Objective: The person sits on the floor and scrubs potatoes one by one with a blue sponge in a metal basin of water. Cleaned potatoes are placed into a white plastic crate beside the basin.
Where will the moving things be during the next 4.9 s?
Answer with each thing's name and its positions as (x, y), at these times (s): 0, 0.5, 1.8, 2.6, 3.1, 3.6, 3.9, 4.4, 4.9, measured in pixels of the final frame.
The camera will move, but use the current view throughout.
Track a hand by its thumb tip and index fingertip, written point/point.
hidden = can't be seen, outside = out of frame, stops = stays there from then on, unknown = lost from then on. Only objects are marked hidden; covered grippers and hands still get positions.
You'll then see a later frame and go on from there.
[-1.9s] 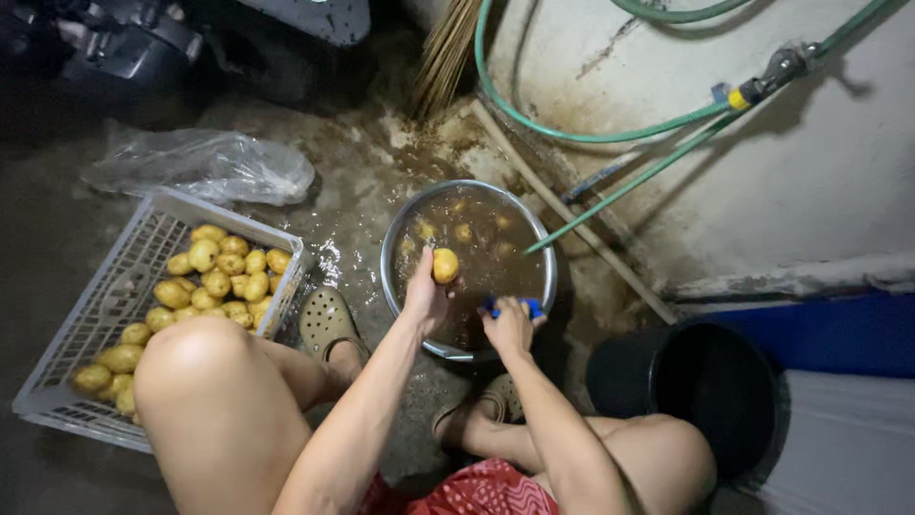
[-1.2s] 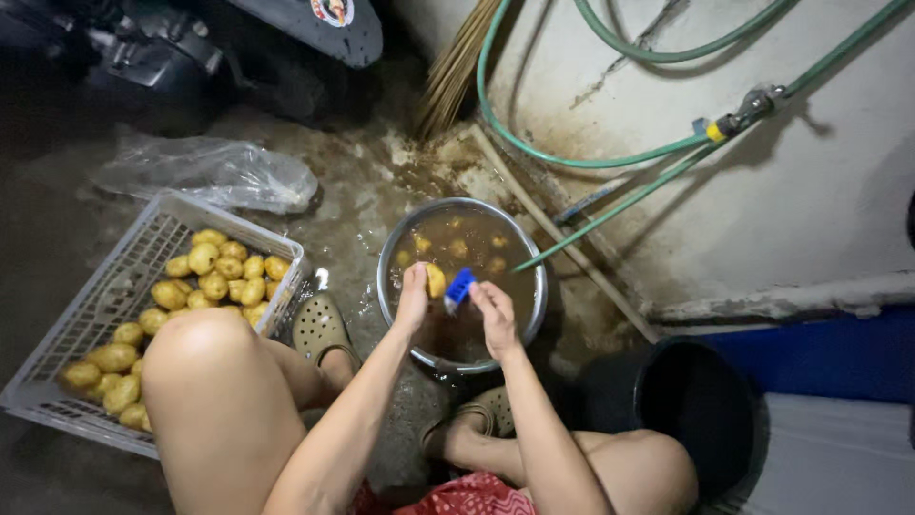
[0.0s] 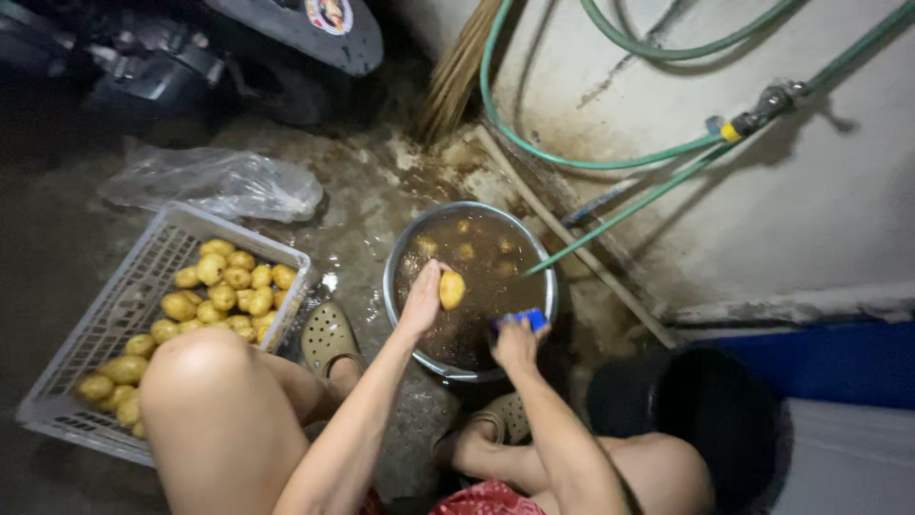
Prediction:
blue scrub brush: (523, 320) (457, 289) (463, 289) (470, 329) (456, 292) (504, 329) (451, 291) (470, 283) (508, 332)
oval yellow potato: (450, 289) (444, 276) hidden (433, 277) (443, 279) (437, 280) (441, 277) (440, 281) (438, 285)
left hand: (437, 261)/(450, 273) (424, 260)/(447, 270) (446, 267)/(458, 273) (415, 259)/(435, 261) (426, 260)/(445, 267) (421, 265)/(438, 262) (427, 271)/(440, 265) (445, 273)/(457, 272) (421, 267)/(437, 267)
right hand: (491, 337)/(499, 323) (468, 296)/(473, 304) (470, 297)/(476, 298) (463, 316)/(471, 332) (469, 302)/(470, 308) (467, 332)/(479, 327) (465, 296)/(471, 304) (478, 292)/(484, 293) (472, 347)/(484, 338)

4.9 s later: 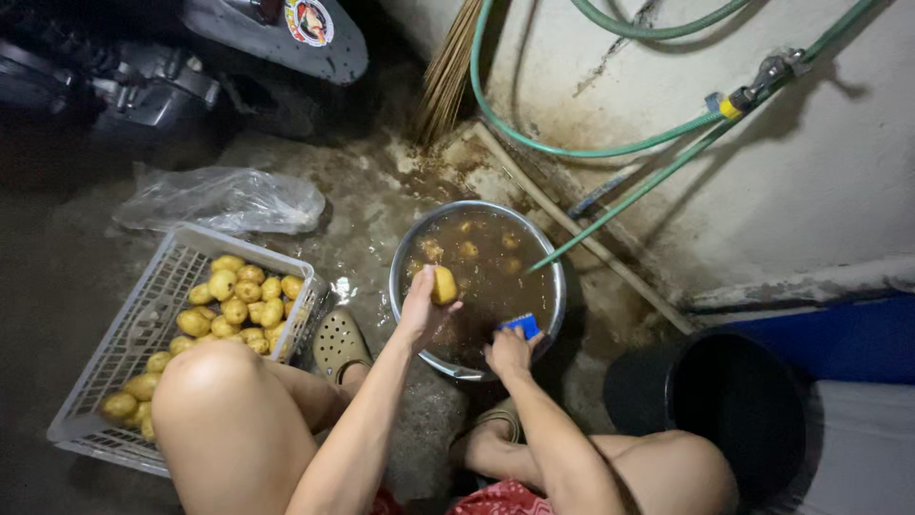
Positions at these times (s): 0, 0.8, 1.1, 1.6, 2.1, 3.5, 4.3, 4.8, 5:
blue scrub brush: (519, 328) (494, 299) (517, 332) (487, 273) (526, 330) (458, 289) (504, 317) (509, 339) (520, 333)
oval yellow potato: (443, 285) (447, 271) (441, 279) (445, 277) (443, 281) hidden (276, 288) stops
left hand: (425, 268)/(442, 267) (432, 266)/(451, 261) (425, 264)/(444, 263) (435, 265)/(454, 265) (424, 266)/(452, 267) (432, 266)/(447, 263) (341, 275)/(350, 268) (442, 331)/(449, 303) (458, 320)/(447, 303)
right hand: (483, 345)/(495, 335) (484, 303)/(494, 306) (481, 341)/(494, 332) (477, 281)/(487, 289) (480, 341)/(494, 334) (471, 289)/(475, 296) (506, 301)/(507, 321) (484, 349)/(496, 347) (488, 353)/(498, 347)

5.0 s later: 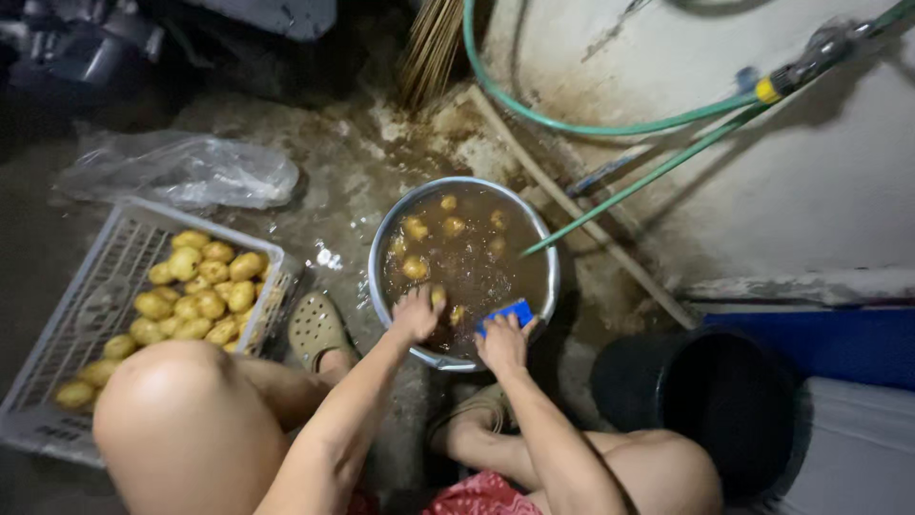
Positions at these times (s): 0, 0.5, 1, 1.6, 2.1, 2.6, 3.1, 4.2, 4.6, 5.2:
blue scrub brush: (508, 316) (458, 283) (482, 280) (512, 315) (496, 269) (503, 279) (462, 312) (498, 272) (480, 328) (457, 284)
long yellow potato: (436, 298) (435, 276) (453, 274) (440, 268) (452, 261) (453, 270) (439, 262) (453, 279) (443, 264) (442, 255)
left hand: (442, 301)/(432, 282) (422, 257)/(446, 259) (445, 261)/(463, 265) (419, 246)/(448, 258) (439, 249)/(455, 249) (439, 248)/(461, 257) (426, 245)/(443, 247) (449, 256)/(470, 257) (429, 245)/(444, 239) (436, 239)/(434, 225)
right hand: (473, 336)/(484, 329) (460, 283)/(471, 288) (480, 285)/(492, 288) (470, 330)/(480, 315) (490, 278)/(494, 287) (482, 288)/(495, 290) (462, 303)/(468, 317) (484, 282)/(496, 285) (463, 320)/(474, 316) (466, 299)/(466, 297)

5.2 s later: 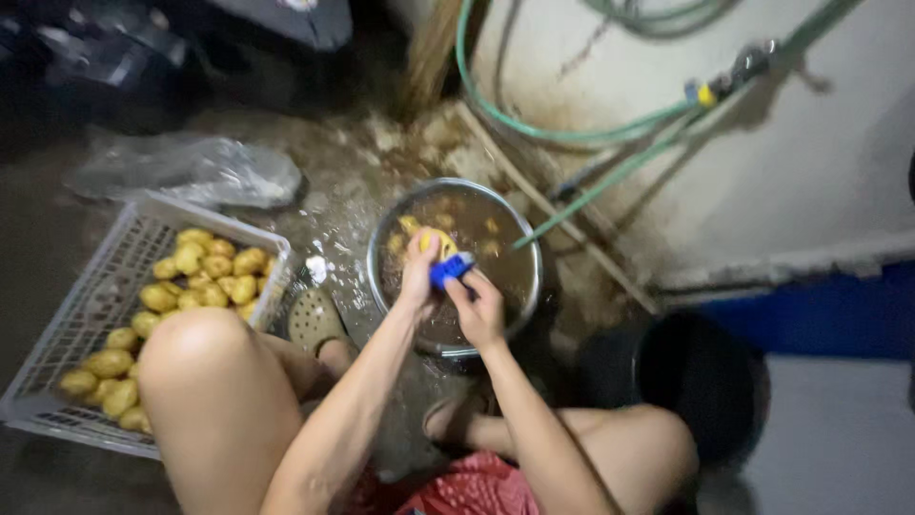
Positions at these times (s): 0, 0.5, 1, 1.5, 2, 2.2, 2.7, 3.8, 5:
blue scrub brush: (450, 269) (449, 316) (455, 261) (462, 255) (460, 305) (450, 264) (469, 281) (487, 260) (460, 257)
long yellow potato: (436, 246) (429, 251) (440, 254) (441, 258) (426, 260) (418, 252) (430, 248) (440, 264) (441, 261)
left hand: (430, 230)/(428, 220) (417, 238)/(429, 233) (429, 239)/(445, 236) (434, 243)/(445, 240) (412, 238)/(433, 241) (402, 237)/(423, 234) (418, 231)/(440, 235) (437, 254)/(452, 250) (437, 244)/(441, 256)
right hand: (459, 282)/(458, 282) (445, 313)/(449, 314) (466, 270)/(467, 273) (472, 260)/(480, 273) (447, 304)/(458, 300) (461, 274)/(457, 279) (459, 286)/(464, 284) (467, 267)/(474, 271) (474, 258)/(478, 271)

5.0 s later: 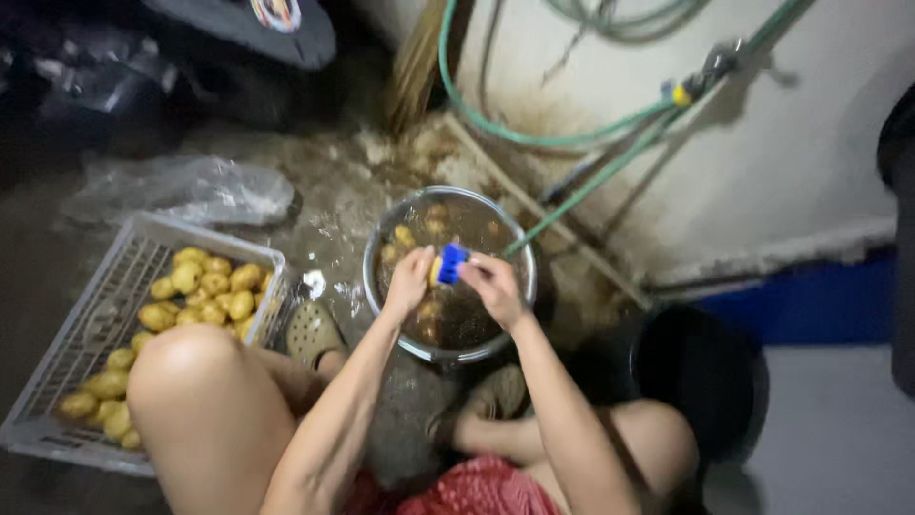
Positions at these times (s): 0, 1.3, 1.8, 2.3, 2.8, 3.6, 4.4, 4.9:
blue scrub brush: (452, 263) (471, 285) (507, 299) (456, 263) (466, 257) (478, 283) (451, 312) (452, 280)
long yellow potato: (435, 269) (426, 248) (419, 256) (421, 257) (429, 247) (219, 291) stops
left hand: (429, 253)/(434, 264) (404, 234)/(426, 230) (400, 238)/(418, 228) (410, 242)/(420, 233) (419, 241)/(431, 228) (412, 285)/(403, 267) (414, 281)/(427, 290) (433, 260)/(440, 266)
right hand: (466, 264)/(470, 276) (462, 291)/(471, 296) (478, 322)/(487, 310) (466, 271)/(465, 285) (462, 266)/(472, 279) (477, 277)/(481, 292) (450, 303)/(460, 312) (464, 285)/(467, 286)

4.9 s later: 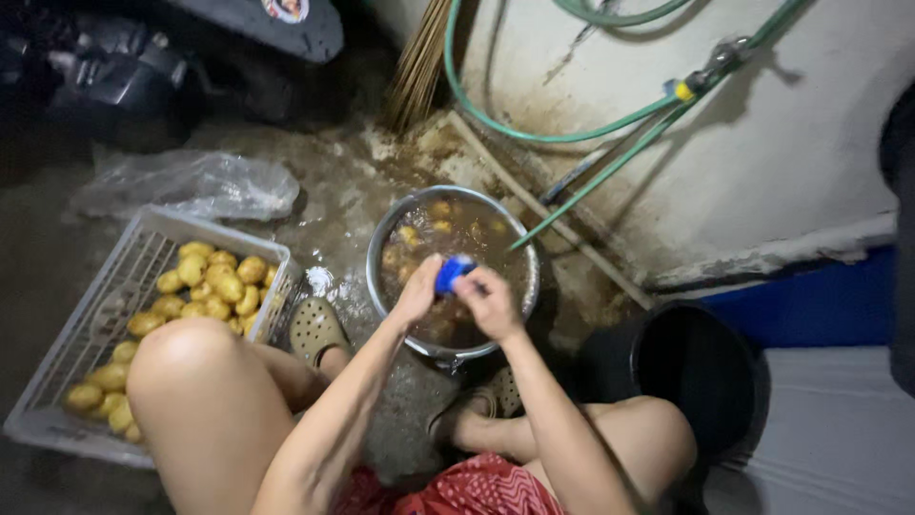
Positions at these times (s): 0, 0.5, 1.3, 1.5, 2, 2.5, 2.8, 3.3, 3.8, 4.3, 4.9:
blue scrub brush: (453, 275) (453, 276) (453, 267) (466, 260) (462, 262) (488, 315) (439, 268) (478, 296) (444, 271) (460, 259) (469, 283)
round golden potato: hidden hidden hidden (443, 254) (437, 252) (419, 260) (426, 261) (429, 260) (417, 267) (429, 269) (429, 270)
left hand: (435, 256)/(442, 262) (436, 257)/(444, 259) (429, 253)/(444, 249) (430, 250)/(444, 245) (420, 236)/(445, 243) (396, 250)/(420, 251) (411, 250)/(415, 244) (414, 245)/(425, 243) (404, 254)/(418, 252) (423, 250)/(434, 253) (416, 246)/(431, 247)
right hand: (465, 280)/(468, 282) (471, 278)/(474, 284) (467, 272)/(467, 274) (481, 270)/(475, 273) (469, 270)/(467, 276) (452, 316)/(465, 310) (455, 274)/(459, 287) (467, 298)/(479, 302) (452, 279)/(454, 287) (463, 268)/(466, 280) (458, 288)/(470, 293)

